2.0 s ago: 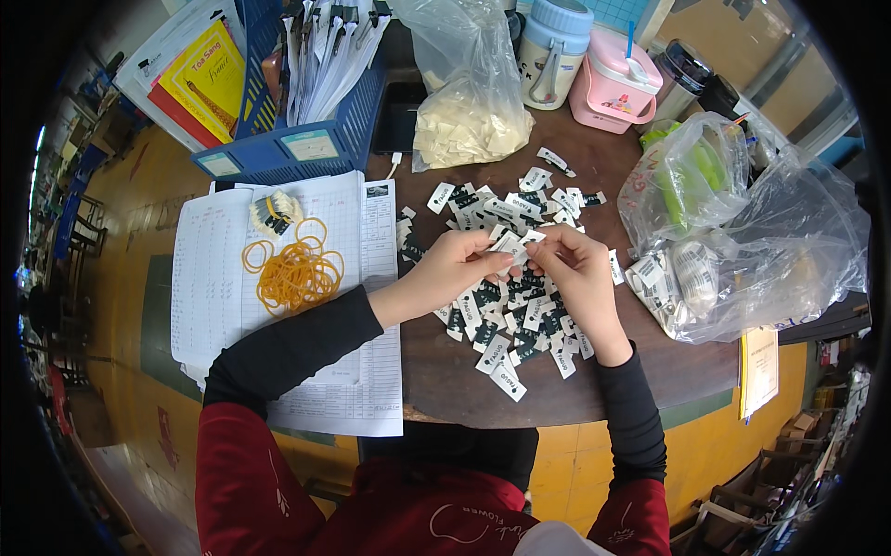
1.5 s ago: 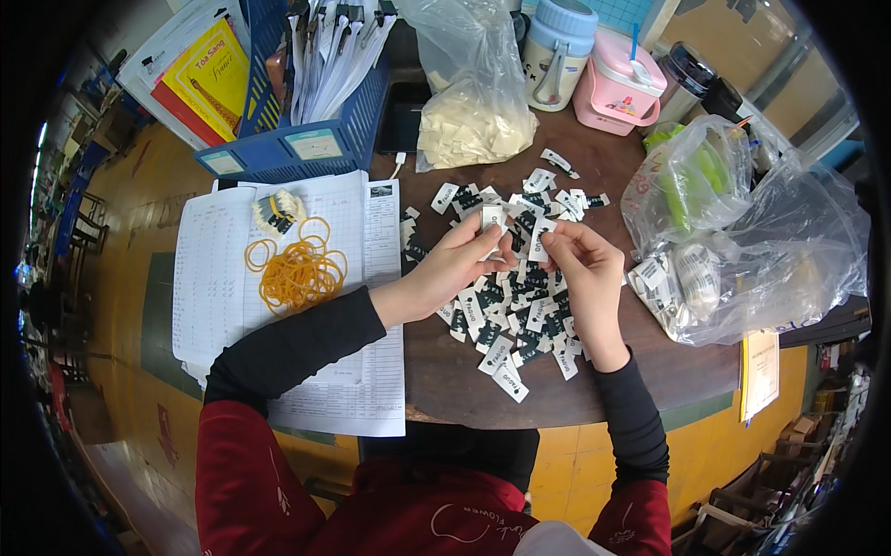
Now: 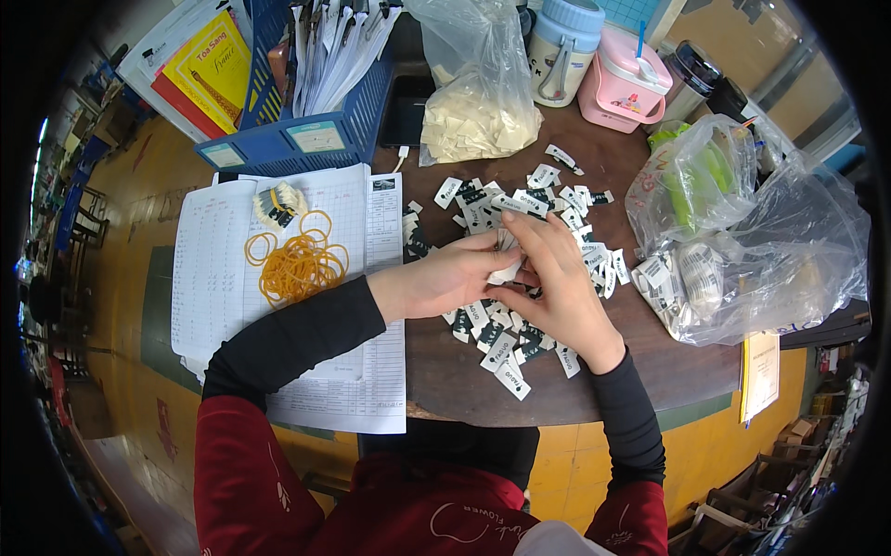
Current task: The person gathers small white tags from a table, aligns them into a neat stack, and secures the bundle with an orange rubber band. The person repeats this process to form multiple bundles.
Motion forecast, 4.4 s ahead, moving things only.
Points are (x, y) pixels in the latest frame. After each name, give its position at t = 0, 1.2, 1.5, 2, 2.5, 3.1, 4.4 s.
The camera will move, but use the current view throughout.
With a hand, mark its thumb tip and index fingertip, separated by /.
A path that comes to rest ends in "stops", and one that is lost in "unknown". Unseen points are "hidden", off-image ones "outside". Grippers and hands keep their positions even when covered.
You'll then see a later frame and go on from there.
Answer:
stack of white tags: (507, 256) (506, 260) (506, 262) (514, 262) (516, 264) (511, 282) (506, 265)
left hand: (518, 246)/(537, 234) (512, 232)/(537, 243) (515, 237)/(534, 252) (515, 249)/(538, 256) (515, 245)/(540, 251) (517, 259)/(540, 267) (516, 258)/(536, 252)
right hand: (506, 286)/(504, 217) (510, 285)/(507, 213) (505, 287)/(503, 214) (529, 263)/(525, 216) (542, 265)/(543, 254) (531, 280)/(528, 265) (507, 292)/(502, 220)

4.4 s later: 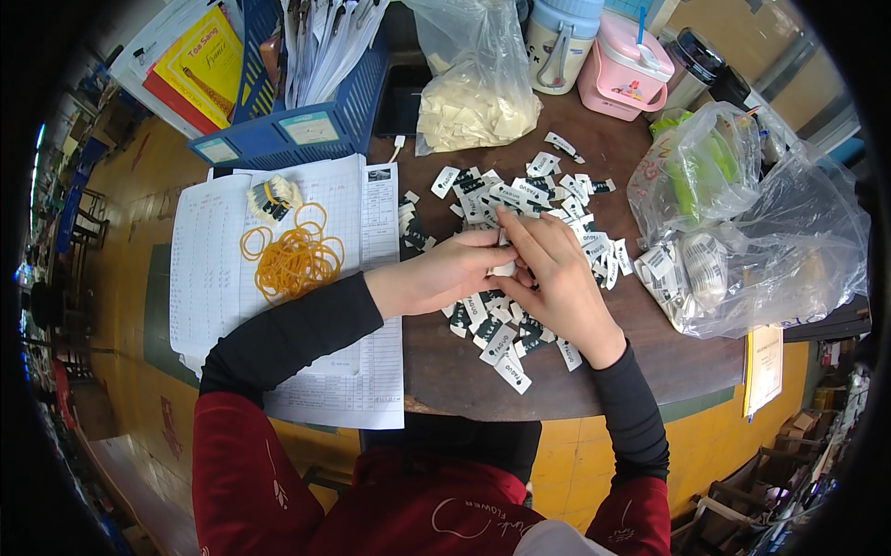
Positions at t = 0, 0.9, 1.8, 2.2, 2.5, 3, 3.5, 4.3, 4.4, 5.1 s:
stack of white tags: (505, 256) (522, 266) (511, 259) (510, 260) (507, 259) (506, 257) (500, 243) (469, 212) (492, 238) (517, 273)
left hand: (516, 248)/(536, 242) (519, 256)/(539, 271) (517, 245)/(536, 249) (514, 236)/(534, 244) (518, 241)/(540, 247) (516, 242)/(536, 246) (505, 229)/(522, 241) (469, 184)/(485, 197) (493, 213)/(507, 225) (521, 268)/(542, 265)
right hand: (506, 283)/(500, 209) (541, 256)/(530, 219) (504, 283)/(503, 215) (505, 280)/(505, 211) (500, 287)/(499, 209) (498, 284)/(498, 208) (517, 265)/(532, 193) (574, 257)/(575, 238) (582, 263)/(586, 247) (517, 305)/(535, 286)

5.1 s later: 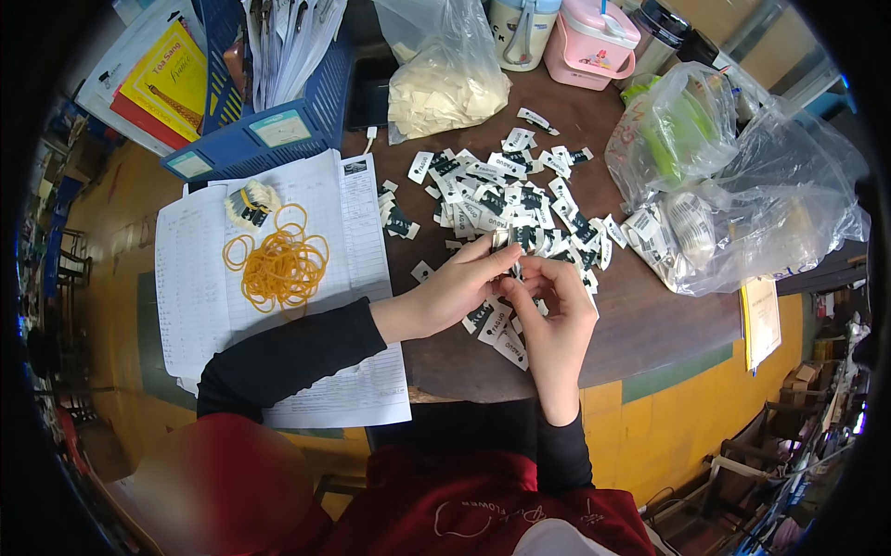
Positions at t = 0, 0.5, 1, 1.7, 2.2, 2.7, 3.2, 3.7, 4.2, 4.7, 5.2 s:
stack of white tags: (504, 250) (513, 262) (504, 250) (515, 283) (515, 287) (523, 288) (521, 294) (455, 186) (490, 216) (497, 235) (499, 243)
left hand: (508, 244)/(528, 240) (516, 267)/(533, 262) (509, 244)/(531, 254) (525, 265)/(547, 288) (535, 292)/(541, 311) (530, 264)/(549, 287) (539, 288)/(550, 311) (457, 173)/(488, 172) (495, 205)/(522, 217) (504, 217)/(528, 226) (502, 218)/(525, 230)
right hand: (508, 282)/(524, 261) (527, 294)/(532, 275) (574, 297)/(581, 276) (510, 320)/(544, 250) (506, 329)/(518, 252) (473, 218)/(471, 174) (492, 246)/(496, 215) (556, 202)/(559, 203) (528, 228)/(520, 220) (562, 219)/(552, 215) (508, 270)/(515, 210)

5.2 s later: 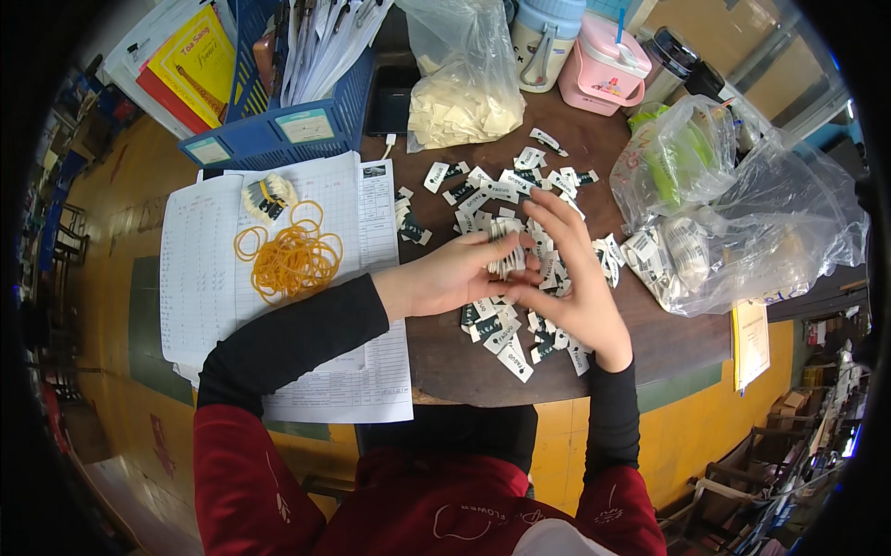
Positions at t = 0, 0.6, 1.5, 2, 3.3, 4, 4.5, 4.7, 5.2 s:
stack of white tags: (507, 254) (495, 244) (502, 257) (509, 275) (429, 235) (355, 293) (476, 329) (477, 327) (455, 315)
left hand: (512, 231)/(532, 244) (492, 211)/(515, 229) (506, 226)/(531, 239) (522, 253)/(540, 259) (436, 215)/(459, 233) (358, 273)/(386, 277) (472, 318)/(503, 311) (462, 311)/(491, 295) (441, 304)/(470, 293)
right hand: (515, 280)/(526, 224) (514, 271)/(519, 267) (558, 251)/(565, 249) (509, 301)/(516, 228) (540, 265)/(554, 253) (499, 265)/(505, 258) (492, 338)/(500, 305) (497, 321)/(491, 282) (429, 230)/(439, 214)

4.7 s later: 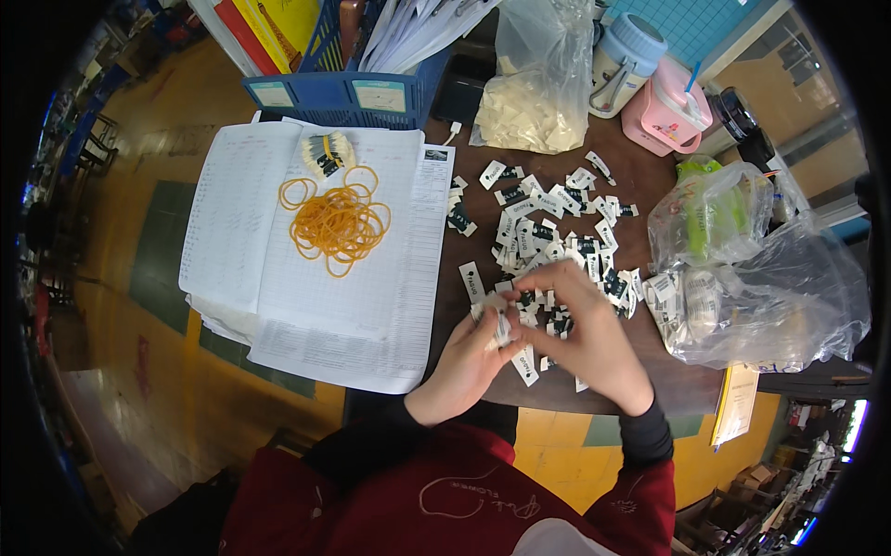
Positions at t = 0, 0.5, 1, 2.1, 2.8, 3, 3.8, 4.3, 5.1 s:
stack of white tags: (497, 324) (480, 307) (501, 303) (515, 334) (515, 350) (503, 326) (508, 324) (506, 323) (516, 329)
small bunch of white tags: hidden hidden hidden hidden hidden hidden (567, 263) (585, 261) (549, 330)
left hand: (488, 306)/(517, 297) (470, 294)/(498, 290) (514, 303)/(528, 288) (529, 330)/(546, 324) (519, 323)/(541, 320) (494, 304)/(524, 313) (512, 311)/(531, 313) (510, 308)/(529, 310) (522, 315)/(546, 314)
right hand: (520, 323)/(524, 286) (474, 222)/(486, 210) (526, 314)/(529, 294) (524, 365)/(506, 292) (514, 365)/(486, 307) (556, 302)/(557, 254) (571, 272)/(574, 255) (598, 265)/(600, 255) (559, 327)/(552, 310)

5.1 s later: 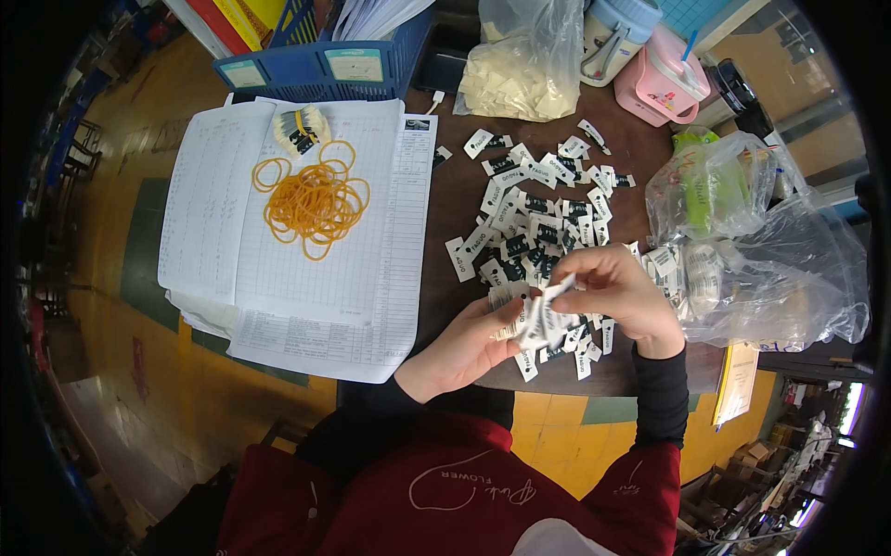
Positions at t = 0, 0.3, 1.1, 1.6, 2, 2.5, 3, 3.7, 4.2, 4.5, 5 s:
small bunch of white tags: (546, 309) (529, 295) (578, 276) (576, 311) (550, 300) (556, 289) (569, 313) (573, 270) (533, 318) (538, 312) (563, 321)
left hand: (516, 293)/(541, 292) (514, 291)/(540, 289) (519, 307)/(538, 300) (519, 298)/(543, 288) (527, 313)/(549, 302) (527, 315)/(544, 313) (520, 303)/(540, 288) (517, 300)/(538, 281) (519, 296)/(539, 281) (520, 297)/(541, 283) (523, 302)/(544, 293)
right hand: (556, 305)/(549, 287) (542, 290)/(537, 273) (591, 276)/(588, 261) (591, 312)/(586, 299) (567, 294)/(560, 283) (576, 284)/(569, 273) (579, 301)/(576, 286) (581, 271)/(581, 258) (548, 318)/(542, 301) (538, 322)/(535, 300) (564, 325)/(562, 305)

